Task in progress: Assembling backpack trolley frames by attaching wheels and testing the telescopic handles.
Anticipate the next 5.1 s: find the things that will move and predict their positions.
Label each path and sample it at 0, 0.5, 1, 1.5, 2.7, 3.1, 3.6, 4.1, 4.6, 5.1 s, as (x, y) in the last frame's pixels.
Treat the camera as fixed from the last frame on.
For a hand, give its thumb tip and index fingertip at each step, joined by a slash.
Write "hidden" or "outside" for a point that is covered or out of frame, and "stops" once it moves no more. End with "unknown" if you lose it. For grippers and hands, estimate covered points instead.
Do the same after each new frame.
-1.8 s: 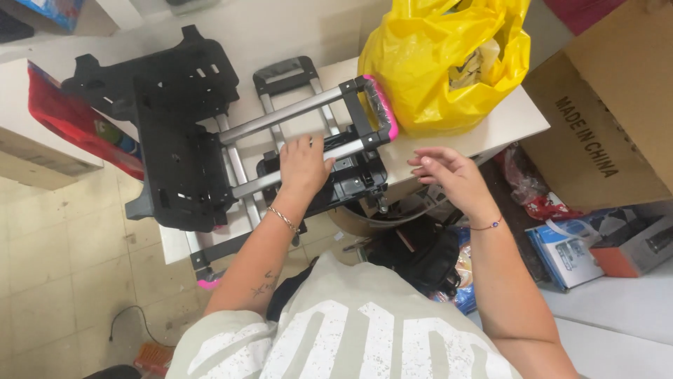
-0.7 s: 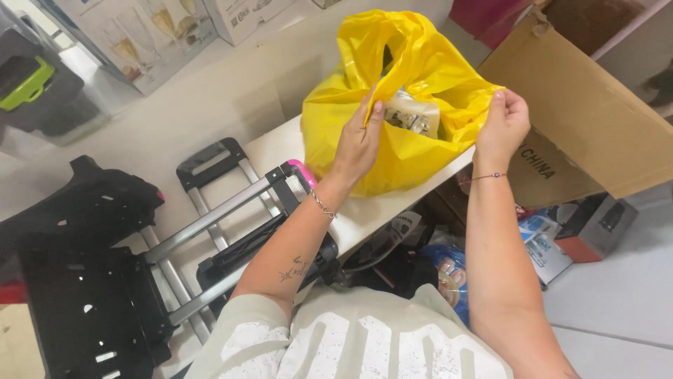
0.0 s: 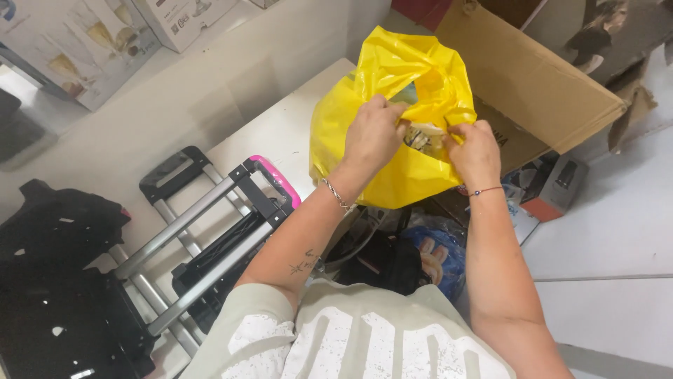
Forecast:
yellow plastic bag with packaging inside: (393, 126) (482, 226) outside outside outside outside outside outside outside outside
left hand: (407, 121)/(408, 109) (456, 155)/(463, 143) (398, 294)/(408, 273) outside outside outside outside outside outside outside
right hand: (442, 135)/(447, 131) (628, 152)/(633, 147) (593, 292)/(595, 290) outside outside outside outside outside outside outside

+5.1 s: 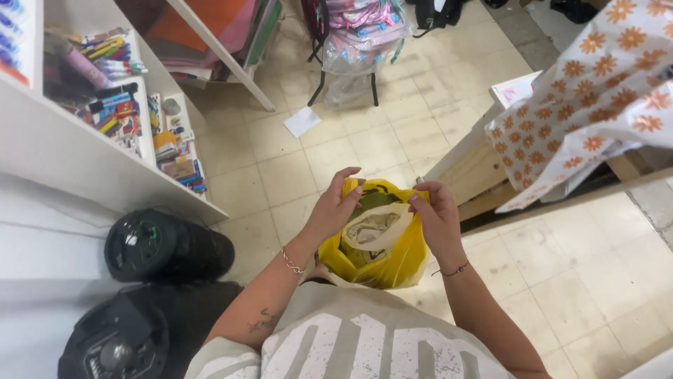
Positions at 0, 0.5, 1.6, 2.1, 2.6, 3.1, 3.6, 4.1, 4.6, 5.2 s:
yellow plastic bag with packaging inside: (373, 237) (390, 104) outside outside outside (444, 4) (441, 3) (441, 3) hidden hidden
left hand: (361, 189)/(359, 171) (413, 51)/(419, 52) outside outside outside outside outside outside outside/(426, 6) (392, 45)/(384, 55)
right hand: (416, 194)/(415, 188) (443, 54)/(445, 55) outside outside outside outside outside outside outside (386, 46)/(385, 57)

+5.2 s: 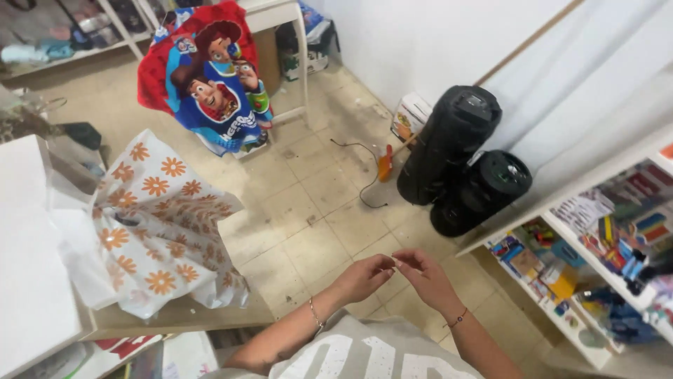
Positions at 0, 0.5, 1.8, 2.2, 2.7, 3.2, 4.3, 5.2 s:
left hand: (391, 271)/(395, 266) (344, 126)/(343, 124) outside outside outside outside outside outside
right hand: (399, 264)/(394, 257) (352, 130)/(350, 129) outside outside outside outside outside outside

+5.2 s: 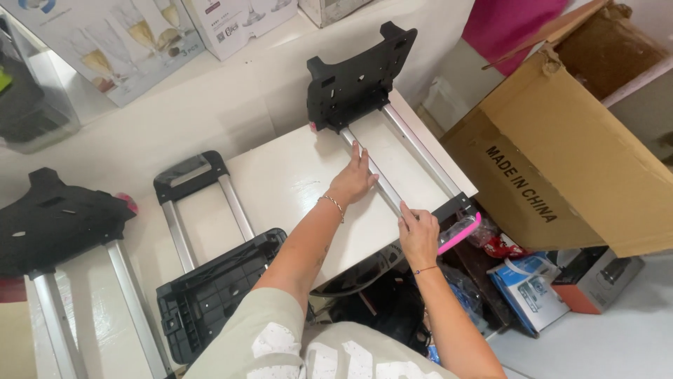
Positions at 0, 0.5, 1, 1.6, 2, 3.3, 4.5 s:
trolley frame with pink handle and wheels: (389, 145) (388, 131) (364, 145) stops
trolley frame with pink handle and wheels: (84, 286) (84, 286) (84, 286) (105, 300) (98, 311) outside (445, 152)
left hand: (377, 174)/(365, 153) (383, 181)/(377, 161) (353, 195)/(366, 178) (84, 344)/(61, 334) (86, 366)/(71, 356) outside (413, 181)/(398, 163)
right hand: (402, 220)/(402, 203) (393, 203)/(394, 187) (355, 208)/(360, 190) (129, 357)/(125, 338) (136, 365)/(128, 353) outside/(161, 325) (515, 219)/(580, 222)

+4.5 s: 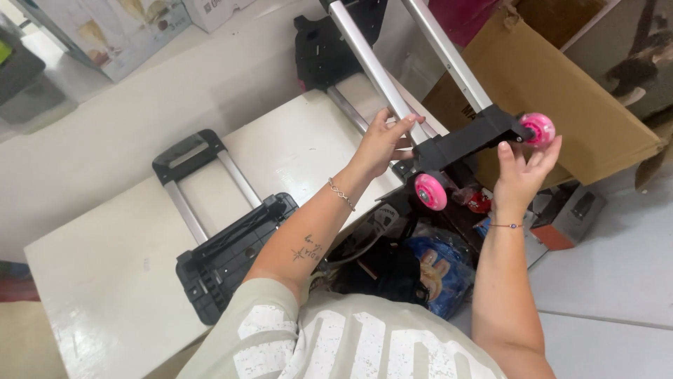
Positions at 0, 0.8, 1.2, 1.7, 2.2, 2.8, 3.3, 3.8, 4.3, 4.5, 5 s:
trolley frame with pink handle and wheels: (436, 95) (417, 68) (417, 68) (461, 78) (509, 100) (413, 112) (391, 96) (382, 98) (386, 109) stops
black folding trolley frame: (229, 230) (229, 230) (229, 230) (229, 230) (229, 230) (229, 230) (229, 230) (229, 230) (229, 230) (242, 232) (263, 231)
left hand: (414, 114)/(395, 109) (413, 81)/(402, 85) (425, 83)/(396, 93) (455, 112)/(429, 96) (443, 126)/(460, 111) (384, 108)/(386, 106) (364, 100)/(366, 98) (354, 123)/(359, 110) (245, 172)/(238, 158) (210, 226)/(183, 226) (245, 265)/(218, 246)
right hand: (505, 143)/(559, 139) (461, 148)/(473, 136) (458, 152)/(475, 138) (504, 164)/(499, 153) (467, 170)/(471, 166) (426, 168)/(438, 156) (399, 152)/(411, 144) (393, 156)/(403, 145) (329, 201)/(338, 202) (308, 240)/(321, 229) (325, 257)/(339, 237)

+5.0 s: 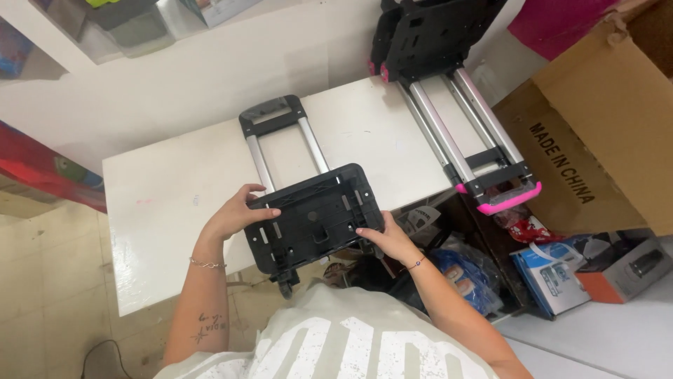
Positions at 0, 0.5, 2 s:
black folding trolley frame: (302, 192) (338, 189) (500, 144)
left hand: (282, 213)/(260, 192) (303, 175)/(306, 196) (475, 147)/(462, 148)
right hand: (355, 227)/(372, 216) (398, 231)/(413, 214) (571, 212)/(565, 218)

